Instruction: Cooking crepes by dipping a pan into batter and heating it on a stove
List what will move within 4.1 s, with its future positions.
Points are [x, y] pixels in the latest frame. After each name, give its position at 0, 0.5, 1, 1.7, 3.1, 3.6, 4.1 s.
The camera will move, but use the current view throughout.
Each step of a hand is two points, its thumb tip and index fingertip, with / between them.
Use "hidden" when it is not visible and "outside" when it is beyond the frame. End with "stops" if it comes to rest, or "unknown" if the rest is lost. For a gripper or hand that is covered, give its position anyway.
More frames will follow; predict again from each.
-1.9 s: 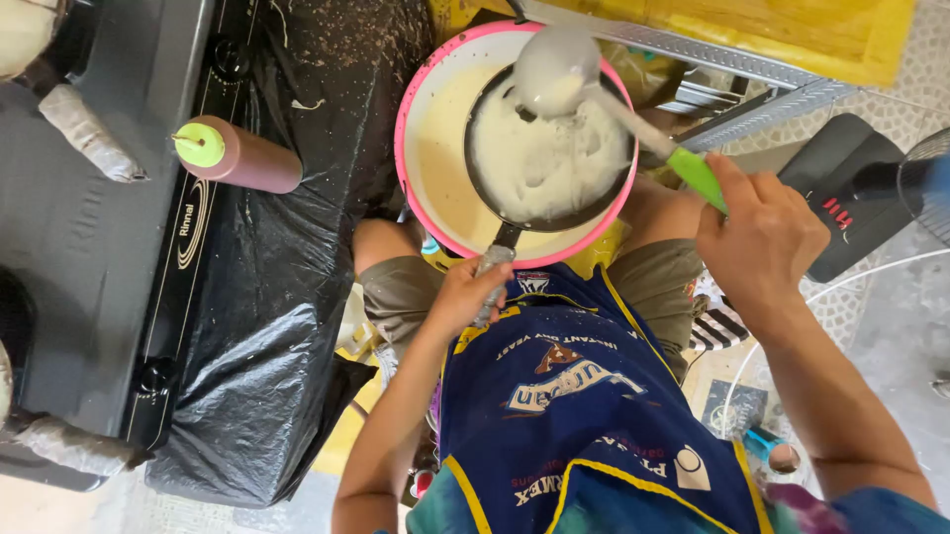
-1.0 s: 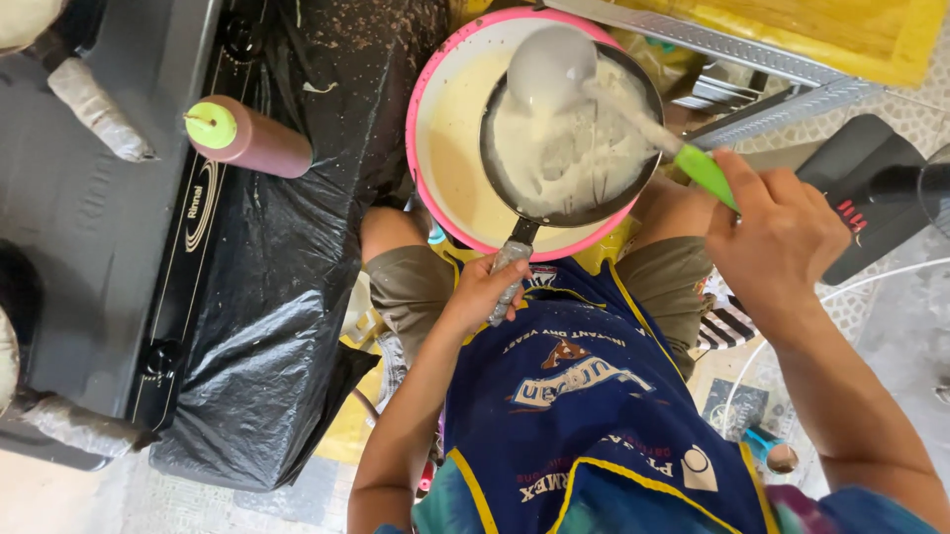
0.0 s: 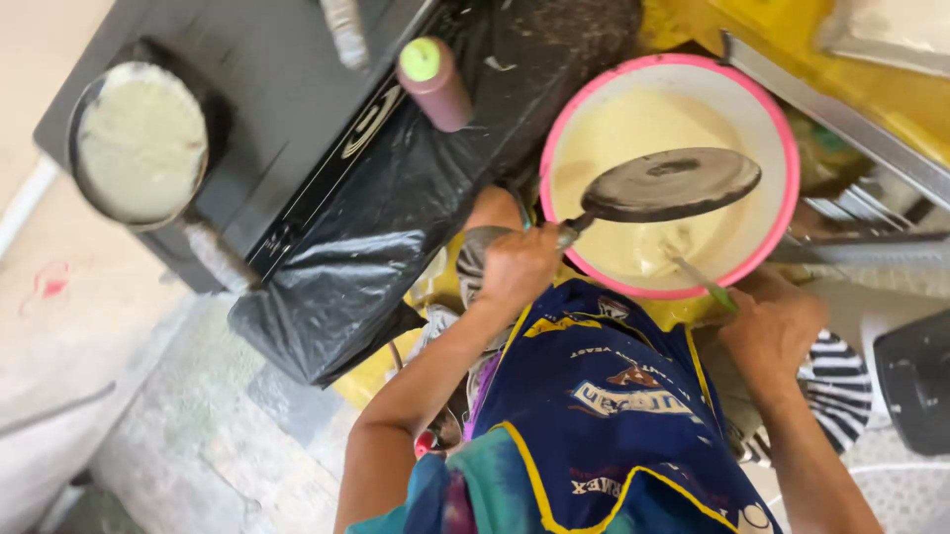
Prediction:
black crepe pan with wrapped handle: [671, 184] [632, 151] [612, 191] [606, 195] outside stops
black crepe pan with wrapped handle: [343, 27] [343, 27] [343, 27] outside outside outside hidden
ladle with green handle: [695, 274] [672, 280] hidden hidden [706, 298] stops
left hand: [557, 232]/[547, 241] [584, 259]/[567, 270] [578, 295]/[575, 303] [562, 296]/[557, 306] unknown
right hand: [739, 319]/[727, 287] [661, 290]/[675, 254] [293, 230]/[310, 222] [347, 14]/[353, 21] outside outside unknown

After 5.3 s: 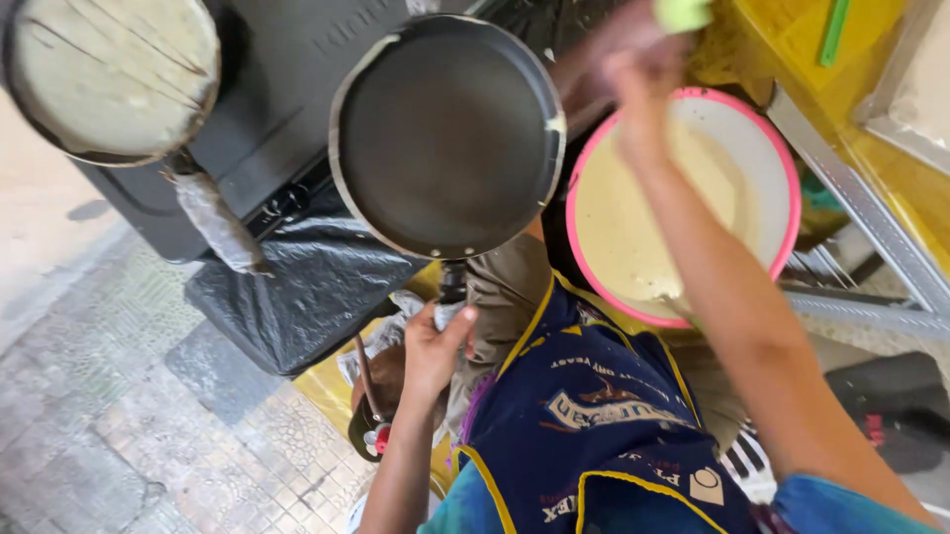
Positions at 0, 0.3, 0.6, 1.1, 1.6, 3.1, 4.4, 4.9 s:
black crepe pan with wrapped handle: [448, 136] [634, 209] [699, 256] [689, 222] [383, 76] [909, 416] [893, 326] [884, 367]
chocolate squeeze bottle with green cap: [623, 52] [755, 277] [785, 274] [790, 307] [567, 47] [539, 53] stops
green silicone spatula: [836, 30] [836, 30] [836, 30] [836, 30] [836, 30] [798, 463] [817, 324] [941, 402]
left hand: [474, 308]/[465, 333] [570, 314]/[549, 328] [620, 329]/[597, 340] [609, 314]/[588, 329] [480, 307]/[481, 323] [789, 435]/[753, 434] [784, 387]/[737, 382] [769, 406]/[725, 397]
right hand: [617, 64]/[639, 42] [694, 283]/[755, 238] [736, 289]/[787, 258] [740, 300]/[782, 281] [527, 80]/[591, 14] [764, 489]/[765, 488] [776, 384]/[813, 357] [860, 423]/[887, 413]

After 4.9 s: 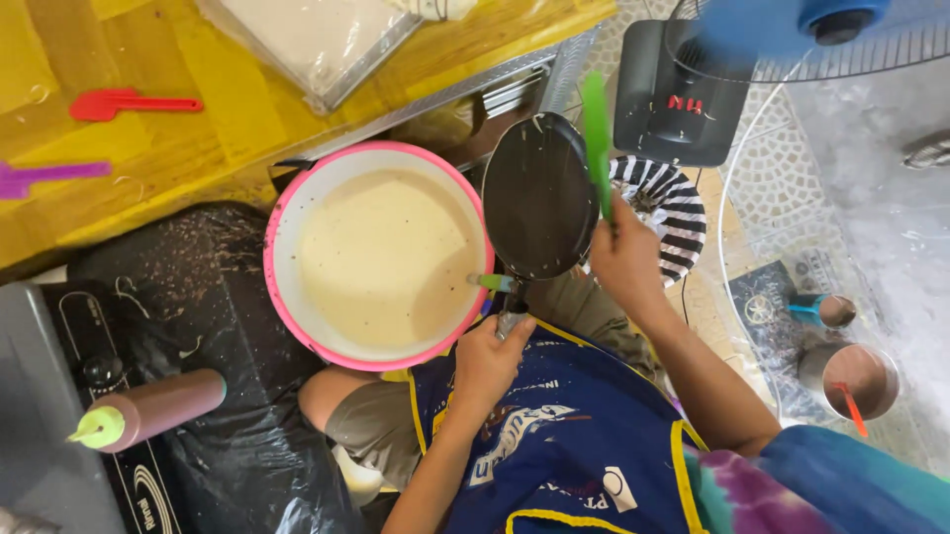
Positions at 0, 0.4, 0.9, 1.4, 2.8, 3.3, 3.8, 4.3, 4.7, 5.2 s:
black crepe pan with wrapped handle: [540, 196] [569, 191] [569, 193] [575, 198] [580, 180] [257, 324] [285, 324] [318, 302] [316, 286] [283, 299]
ladle with green handle: [488, 280] [488, 280] [488, 280] [488, 280] [488, 280] [488, 280] [483, 282] [447, 230] [396, 265] [311, 259]
green silicone spatula: [598, 148] [586, 173] [634, 157] [625, 164] [672, 226] [269, 156] hidden hidden hidden hidden
left hand: [535, 320]/[517, 350] [551, 313]/[530, 339] [554, 318]/[536, 346] [557, 320]/[542, 345] [530, 326]/[502, 331] [376, 423]/[385, 442] [369, 417]/[372, 441] [363, 401]/[358, 432] [344, 372]/[358, 389] [327, 383]/[351, 390]
right hand: [593, 229]/[596, 195] [599, 252]/[597, 211] [634, 244]/[634, 205] [638, 239]/[636, 213] [669, 282]/[673, 266] [361, 176]/[326, 146] [492, 283]/[501, 255] [512, 201]/[500, 190] [502, 233]/[460, 212] [441, 230]/[390, 223]

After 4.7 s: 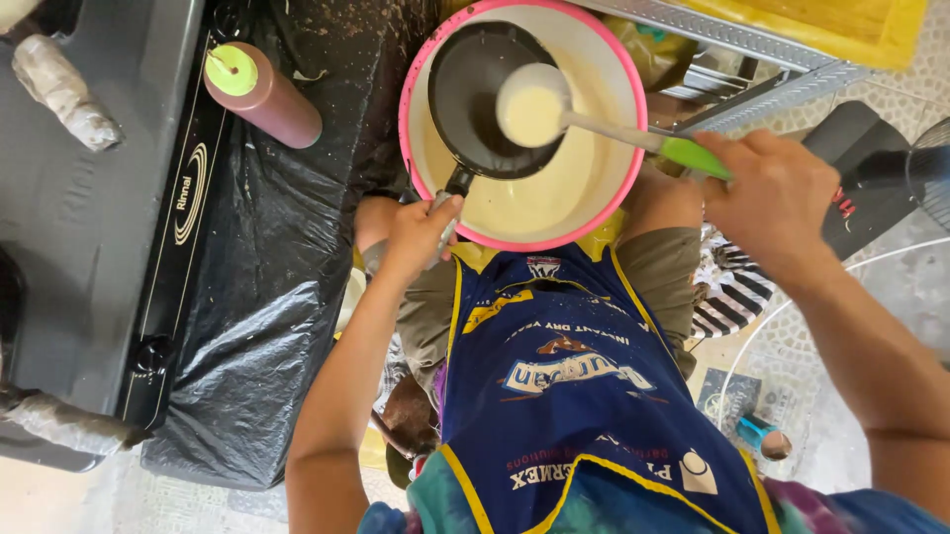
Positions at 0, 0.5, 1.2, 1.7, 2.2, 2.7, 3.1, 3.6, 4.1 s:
black crepe pan with wrapped handle: [497, 99] [462, 85] [555, 110] [588, 107] [603, 102] [574, 106] [544, 135] [509, 133] [456, 152]
ladle with green handle: [612, 131] [593, 55] [611, 99] [678, 84] [664, 112] [684, 99] [606, 203] [585, 219] hidden
left hand: [459, 197]/[453, 222] [439, 195]/[451, 218] [516, 190]/[512, 220] [528, 241]/[520, 254] [537, 242]/[527, 257] [512, 238]/[489, 251] [438, 235]/[445, 244] [467, 231]/[447, 242] [477, 243]/[476, 263]
right hand: [721, 173]/[704, 127] [706, 124]/[677, 80] [704, 180]/[691, 130] [749, 183]/[759, 131] [753, 200]/[752, 151] [736, 193]/[753, 153] [665, 233]/[645, 208] [622, 234]/[598, 215] [338, 313]/[321, 309]

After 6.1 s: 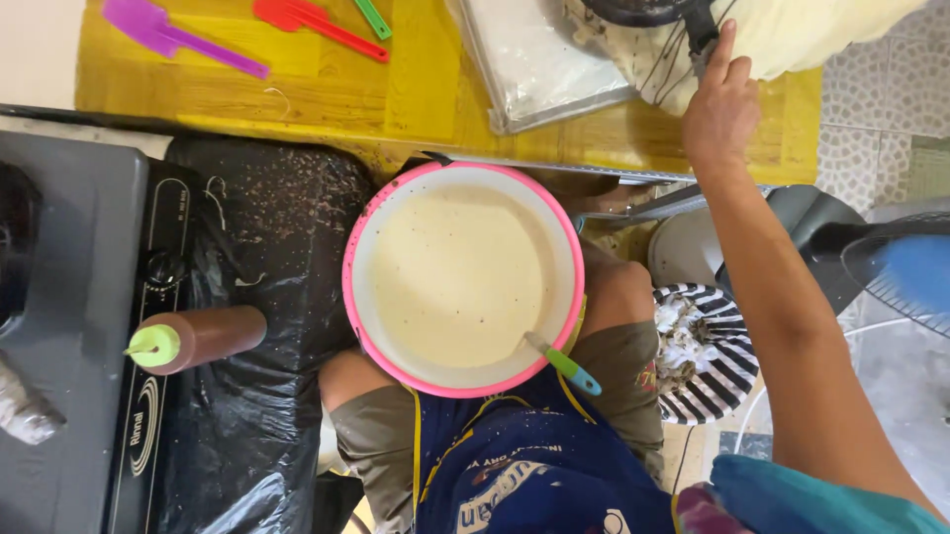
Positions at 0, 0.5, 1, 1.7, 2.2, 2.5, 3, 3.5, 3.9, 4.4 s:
black crepe pan with wrapped handle: [641, 7] hidden hidden [91, 477] [287, 395] [438, 354] [413, 350] [147, 479] [299, 379] [398, 307]
chocolate squeeze bottle with green cap: [199, 337] [199, 337] [199, 337] [199, 337] [361, 337] [473, 323] [528, 387] [226, 333] [200, 341] [200, 341]
right hand: [716, 98]/[735, 25] [757, 58]/[751, 20] unknown

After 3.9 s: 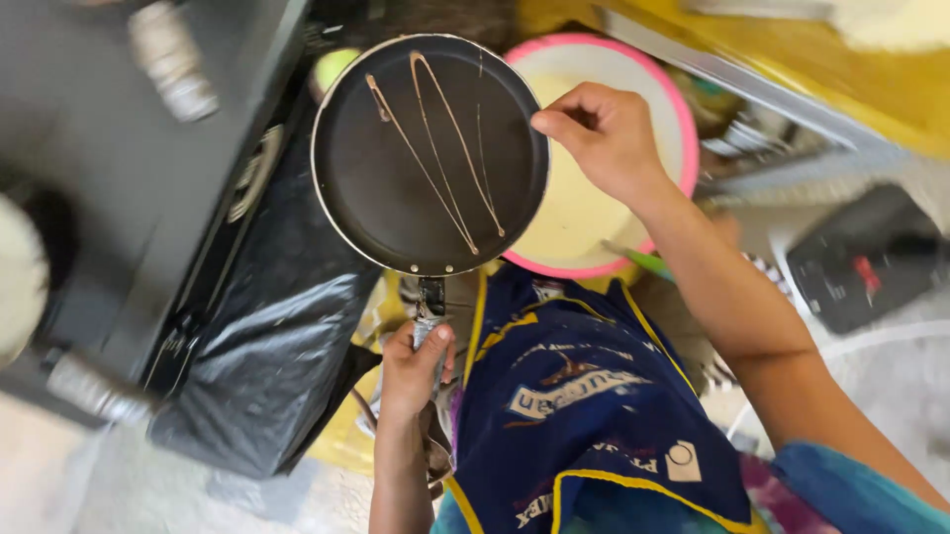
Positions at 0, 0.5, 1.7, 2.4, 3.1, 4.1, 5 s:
black crepe pan with wrapped handle: [430, 154] [540, 138] [519, 82] [525, 71] [453, 82] [525, 75] [538, 130]
ladle with green handle: [634, 257] [634, 257] [634, 257] [634, 257] [634, 257] [634, 257] [668, 186]
left hand: [446, 326]/[445, 343] [507, 294]/[503, 310] [530, 246]/[521, 273] [546, 235]/[532, 258] [455, 251]/[460, 275] [539, 251]/[538, 273] [496, 256]/[463, 275]
right hand: [539, 119]/[546, 120] [755, 342]/[767, 310] [829, 291]/[844, 286] [780, 309]/[781, 295] [847, 279]/[860, 278] [759, 312]/[765, 335] [711, 202]/[713, 202]

